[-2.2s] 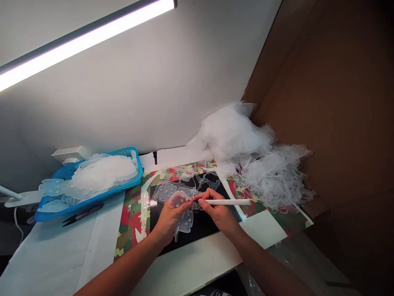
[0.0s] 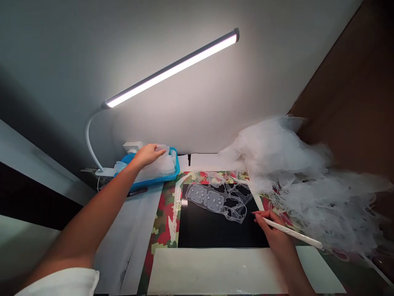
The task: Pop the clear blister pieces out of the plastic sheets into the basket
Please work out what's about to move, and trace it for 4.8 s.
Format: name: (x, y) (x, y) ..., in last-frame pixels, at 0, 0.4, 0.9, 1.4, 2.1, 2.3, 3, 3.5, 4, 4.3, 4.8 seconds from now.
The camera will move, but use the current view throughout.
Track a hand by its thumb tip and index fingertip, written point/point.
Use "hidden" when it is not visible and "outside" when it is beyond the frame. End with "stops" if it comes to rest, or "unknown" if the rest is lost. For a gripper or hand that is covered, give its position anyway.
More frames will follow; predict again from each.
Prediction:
white pen-shaped tool: (291, 233) (285, 219) (232, 207) (226, 221) (249, 206) (243, 187) (224, 193) (210, 203) (212, 205) (215, 203) (234, 207)
clear plastic sheet remnant: (215, 201) (215, 201) (210, 199) (212, 197) (220, 201) (223, 204) (211, 200) (215, 199) (217, 198) (219, 195) (212, 194)
small stack of clear blister pieces: hidden hidden hidden hidden (211, 196) (212, 204) hidden hidden hidden hidden (191, 198)
left hand: (166, 150)/(159, 155) (166, 156)/(167, 153) (205, 224)/(210, 210) (200, 224)/(209, 211) (217, 185)/(215, 196) (218, 198)/(215, 197) (191, 211)/(195, 199) (187, 213)/(193, 203) (186, 215)/(193, 204) (186, 216)/(194, 205) (200, 182)/(203, 202)
right hand: (257, 215)/(257, 219) (253, 203)/(254, 209) (215, 207)/(218, 212) (211, 212)/(209, 215) (223, 200)/(227, 206) (222, 191)/(228, 195) (208, 193)/(212, 197) (196, 202)/(198, 205) (198, 203)/(200, 207) (205, 192)/(203, 194) (208, 199)/(207, 202)

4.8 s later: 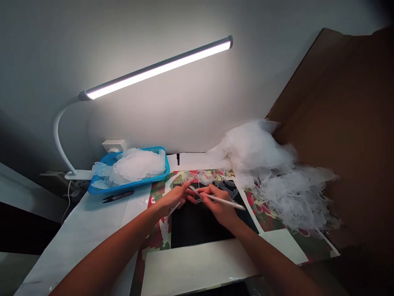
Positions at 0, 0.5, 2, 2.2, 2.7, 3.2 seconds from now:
white pen-shaped tool: (225, 202) (218, 188) (233, 202) (230, 204) (227, 218) (242, 200)
clear plastic sheet remnant: (203, 192) (202, 198) (207, 193) (206, 195) (204, 195) (218, 198)
small stack of clear blister pieces: (183, 197) (188, 210) (187, 207) (188, 207) (189, 220) (191, 231)
left hand: (192, 181)/(195, 201) (199, 203)/(190, 213) (196, 202)/(191, 203) (196, 202)/(191, 203) (201, 218)/(200, 218) (202, 232)/(203, 236)
right hand: (201, 197)/(200, 200) (198, 196)/(201, 200) (209, 204)/(213, 210) (207, 204)/(208, 209) (212, 196)/(208, 202) (226, 185)/(222, 185)

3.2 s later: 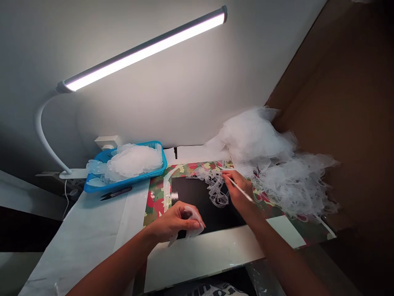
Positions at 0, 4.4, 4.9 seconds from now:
white pen-shaped tool: (241, 190) (216, 225) (216, 225)
blue plastic basket: (126, 168) (126, 168) (137, 169)
clear plastic sheet remnant: (217, 189) (222, 173) (222, 173)
left hand: (201, 224)/(202, 227) outside unknown
right hand: (224, 176)/(220, 176) outside (160, 162)/(163, 163)

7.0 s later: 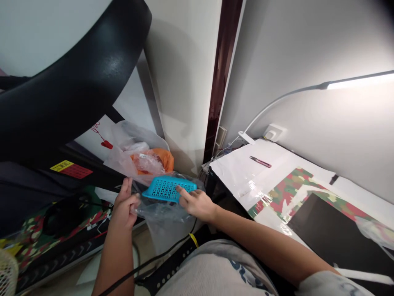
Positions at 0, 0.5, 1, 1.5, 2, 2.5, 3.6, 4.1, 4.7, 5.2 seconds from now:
white pen-shaped tool: (363, 277) (363, 277) (363, 277) outside outside hidden hidden hidden outside outside
blue plastic basket: (169, 189) (274, 153) (299, 148) stops
clear plastic bag: (166, 218) (189, 189) hidden hidden hidden hidden hidden hidden hidden hidden
full clear blister sheet: hidden hidden hidden hidden hidden hidden hidden hidden (369, 260) (355, 256)
right hand: (185, 198)/(184, 200) (327, 180)/(334, 178) (365, 208)/(367, 202) (363, 273)/(366, 281) outside unknown

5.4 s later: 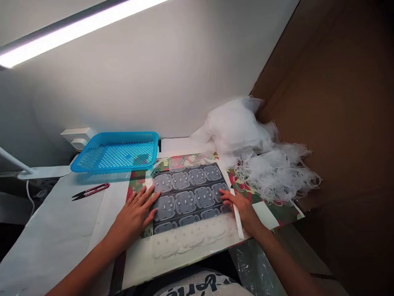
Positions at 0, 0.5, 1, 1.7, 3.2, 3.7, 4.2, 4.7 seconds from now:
white pen-shaped tool: (237, 214) (255, 233) (251, 207) (225, 171) (242, 245) (236, 184) (241, 181) (230, 183)
full clear blister sheet: (190, 204) (192, 203) (191, 204) (191, 202) (187, 205) (186, 206) (182, 204) (181, 205)
left hand: (155, 209)/(160, 194) (150, 251)/(164, 238) unknown
right hand: (227, 201)/(220, 198) (238, 240)/(232, 227) (239, 195)/(235, 195) (217, 166)/(223, 169) (224, 240)/(222, 238) (219, 182)/(218, 182) (220, 180)/(220, 181) (215, 184)/(219, 188)

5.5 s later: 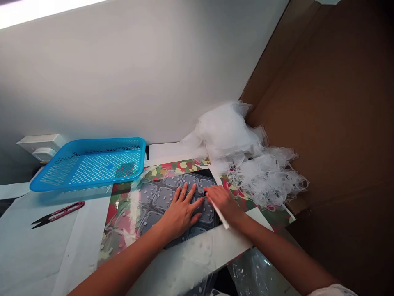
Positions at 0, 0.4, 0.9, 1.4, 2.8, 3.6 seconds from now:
white pen-shaped tool: (217, 211) (255, 179) (235, 172) (237, 170) (232, 171) (217, 169)
clear blister piece: hidden (207, 187) (208, 191) (182, 191) hidden hidden
left hand: (201, 213)/(204, 200) (204, 198)/(204, 194) (206, 186)/(207, 186) (182, 190)/(190, 190) (181, 204)/(187, 194) (196, 186)/(194, 185)
right hand: (211, 193)/(206, 192) (233, 174)/(237, 181) (216, 179)/(222, 182) (217, 172)/(220, 176) (216, 170)/(215, 174) (198, 178)/(205, 180)

